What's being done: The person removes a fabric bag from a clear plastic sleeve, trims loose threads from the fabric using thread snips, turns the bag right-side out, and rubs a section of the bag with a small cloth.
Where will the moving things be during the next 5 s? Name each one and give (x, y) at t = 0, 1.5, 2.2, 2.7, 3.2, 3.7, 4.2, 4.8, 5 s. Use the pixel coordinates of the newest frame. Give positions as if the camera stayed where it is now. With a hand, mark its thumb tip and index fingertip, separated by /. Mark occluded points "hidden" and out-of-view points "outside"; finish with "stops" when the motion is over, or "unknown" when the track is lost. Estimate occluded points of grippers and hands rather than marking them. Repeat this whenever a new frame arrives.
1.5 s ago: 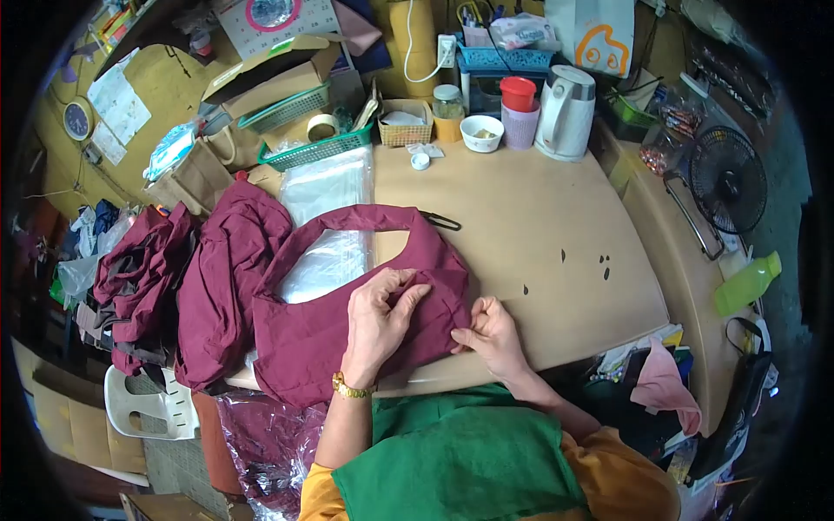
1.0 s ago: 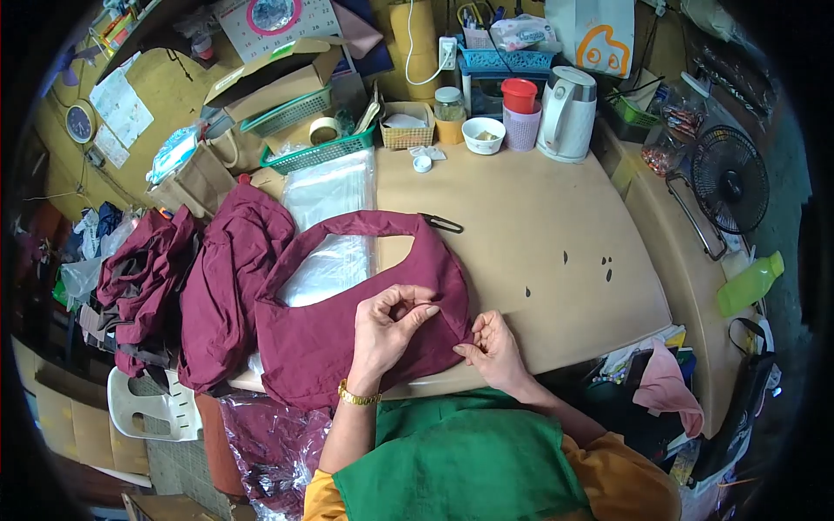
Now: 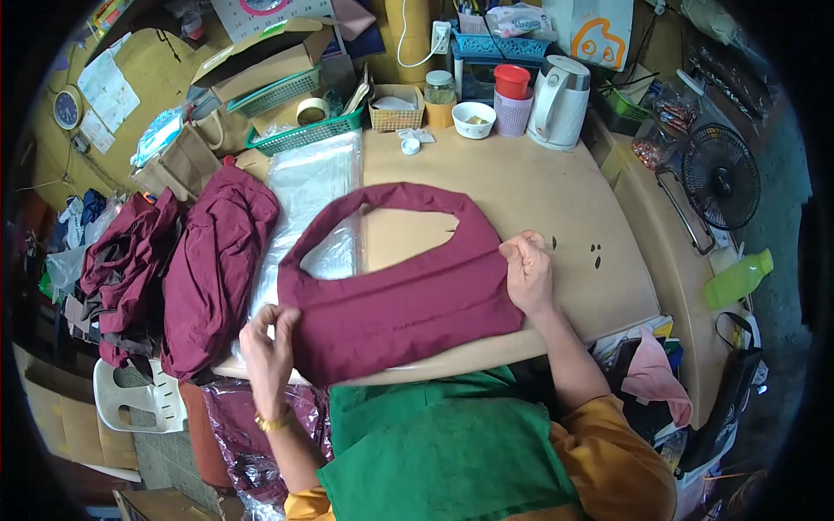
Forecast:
maroon fabric shoulder bag: (401, 310) (404, 274) (410, 275) (407, 271) (412, 268) (411, 271) (399, 277) (408, 270) (411, 267)
left hand: (294, 314)/(289, 316) (324, 321)/(323, 309) (325, 341)/(323, 330) (327, 332)/(321, 323) (322, 319)/(312, 314) (328, 321)/(303, 299) (321, 316)/(296, 301) (382, 301)/(372, 265) (380, 303)/(366, 267)
right hand: (498, 246)/(499, 253) (511, 279)/(505, 273) (516, 295)/(518, 293) (512, 303)/(511, 296) (506, 309)/(509, 299) (508, 313)/(509, 310) (505, 308)/(506, 306) (502, 311)/(506, 309) (488, 302)/(492, 288)

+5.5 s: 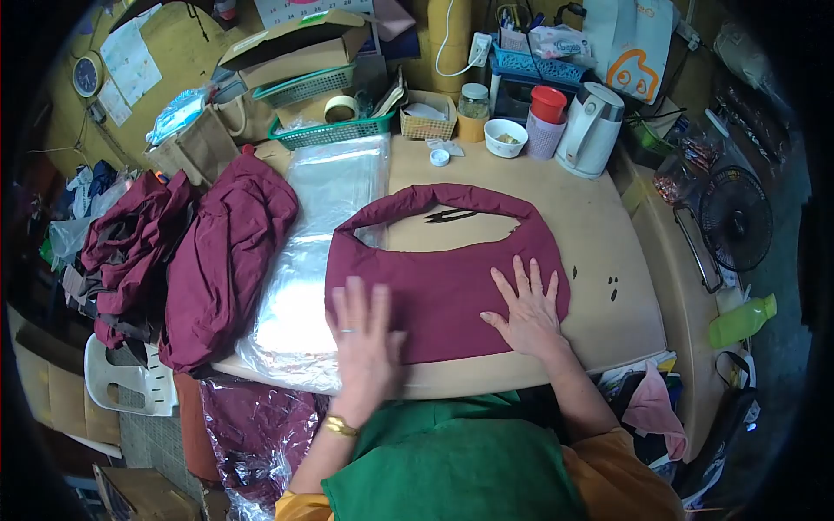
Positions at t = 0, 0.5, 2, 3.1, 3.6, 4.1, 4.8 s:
maroon fabric shoulder bag: (446, 300) (452, 322) (448, 314) (453, 311) (445, 311) (444, 324) (437, 326)
left hand: (398, 338)/(379, 292) (432, 319)/(405, 277) (514, 358)/(492, 289) (542, 296)/(551, 267) (552, 317)/(550, 258) (550, 375)/(571, 340) (497, 378)/(513, 361)
right hand: (484, 314)/(499, 269) (477, 336)/(501, 285) (540, 289)/(551, 257) (522, 338)/(543, 297) (548, 351)/(552, 323) (516, 268)/(516, 240) (486, 318)/(498, 274)

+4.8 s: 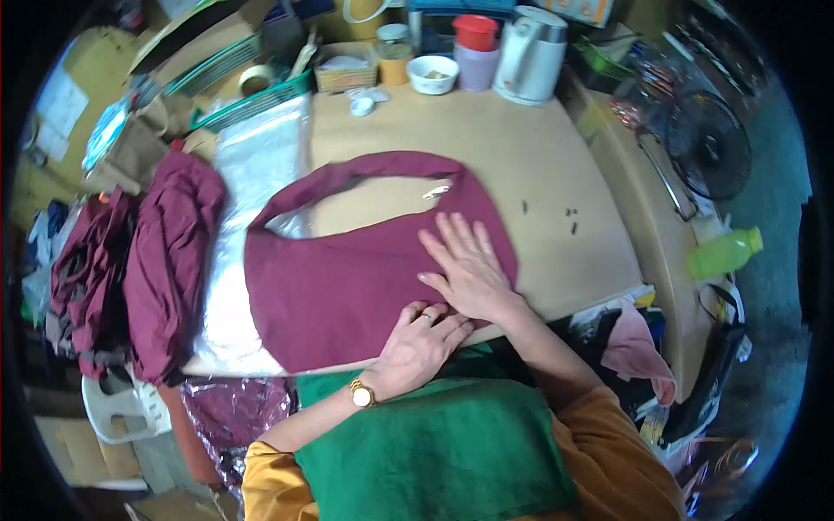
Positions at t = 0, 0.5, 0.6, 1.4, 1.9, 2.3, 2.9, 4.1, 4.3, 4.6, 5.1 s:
maroon fabric shoulder bag: (378, 287) (406, 272) (406, 273) (403, 276) (398, 283) (394, 287) (389, 307) stops
small white cloth: (369, 94) (369, 94) (369, 94) (369, 94) (369, 94) (369, 94) (359, 92) (366, 263) (385, 259) (357, 259) (396, 257)
left hand: (445, 337)/(460, 317) (326, 352)/(323, 342) (321, 356)/(318, 350) (294, 188)/(318, 194) (267, 230)/(286, 216) (377, 257)/(371, 230) (407, 294)/(391, 249) (408, 311)/(386, 275) stops
right hand: (424, 272)/(431, 221) (290, 316)/(271, 284) (284, 314)/(258, 272) (449, 163)/(446, 143) (487, 187)/(488, 180) (481, 184)/(488, 179) (372, 101)/(361, 94) (383, 262)/(381, 262) (393, 256)/(391, 255) (374, 256)/(370, 256) (406, 251)/(404, 248)

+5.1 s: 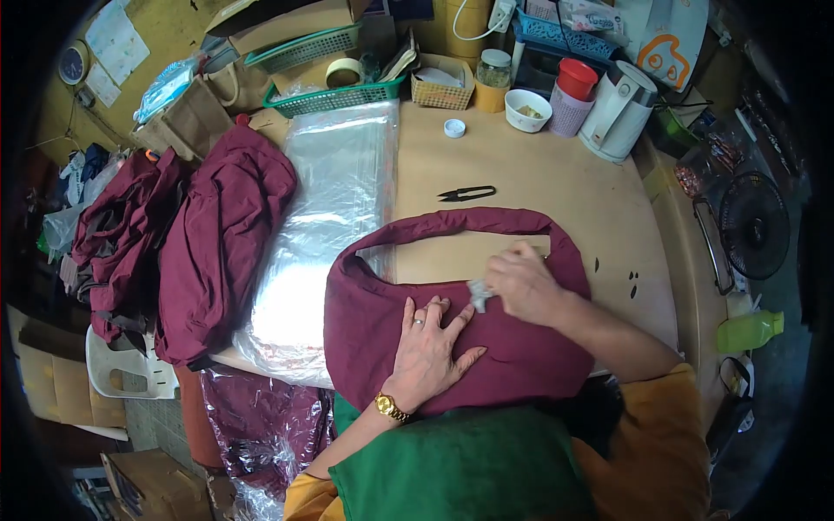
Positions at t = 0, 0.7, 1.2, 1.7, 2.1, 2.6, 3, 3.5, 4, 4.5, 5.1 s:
small white cloth: (480, 294) (437, 292) (434, 292) (451, 289) (429, 283) (454, 283) (451, 284) (444, 286) (450, 285) (453, 284) (466, 277)
left hand: (482, 350)/(468, 308) (481, 350)/(465, 309) (479, 353)/(465, 310) (474, 353)/(462, 307) (472, 350)/(460, 306) (472, 349)/(457, 306) (406, 354)/(409, 340) unknown
right hand: (491, 291)/(491, 288) (454, 290)/(453, 289) (452, 300)/(447, 292) (471, 294)/(468, 287) (450, 294)/(446, 291) (470, 296)/(461, 290) (467, 294)/(467, 293) (464, 297)/(461, 296) (466, 296)/(456, 291) (463, 299)/(456, 291) (474, 280)/(469, 277)

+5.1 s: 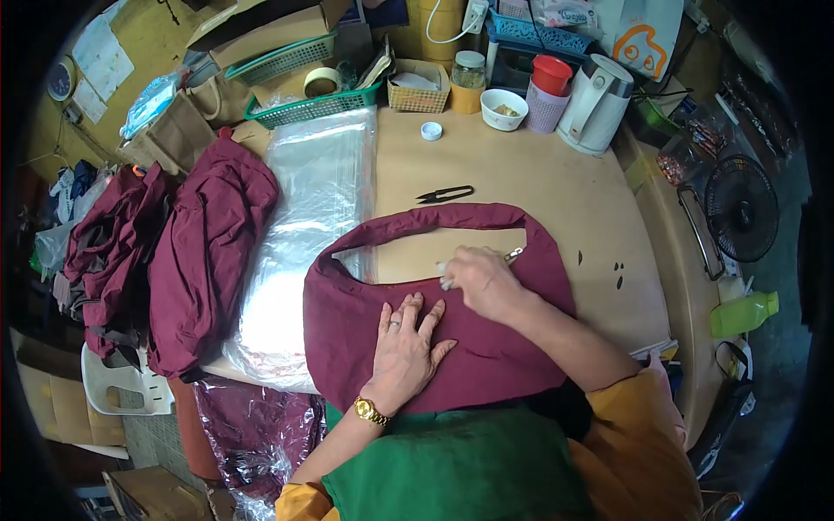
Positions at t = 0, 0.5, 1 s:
small white cloth: (446, 276) (466, 240) (454, 275)
left hand: (452, 342)/(440, 301) (431, 318)/(427, 288) (430, 326)/(426, 294)
right hand: (454, 280)/(449, 277) (475, 246)/(472, 241) (463, 285)/(460, 285)

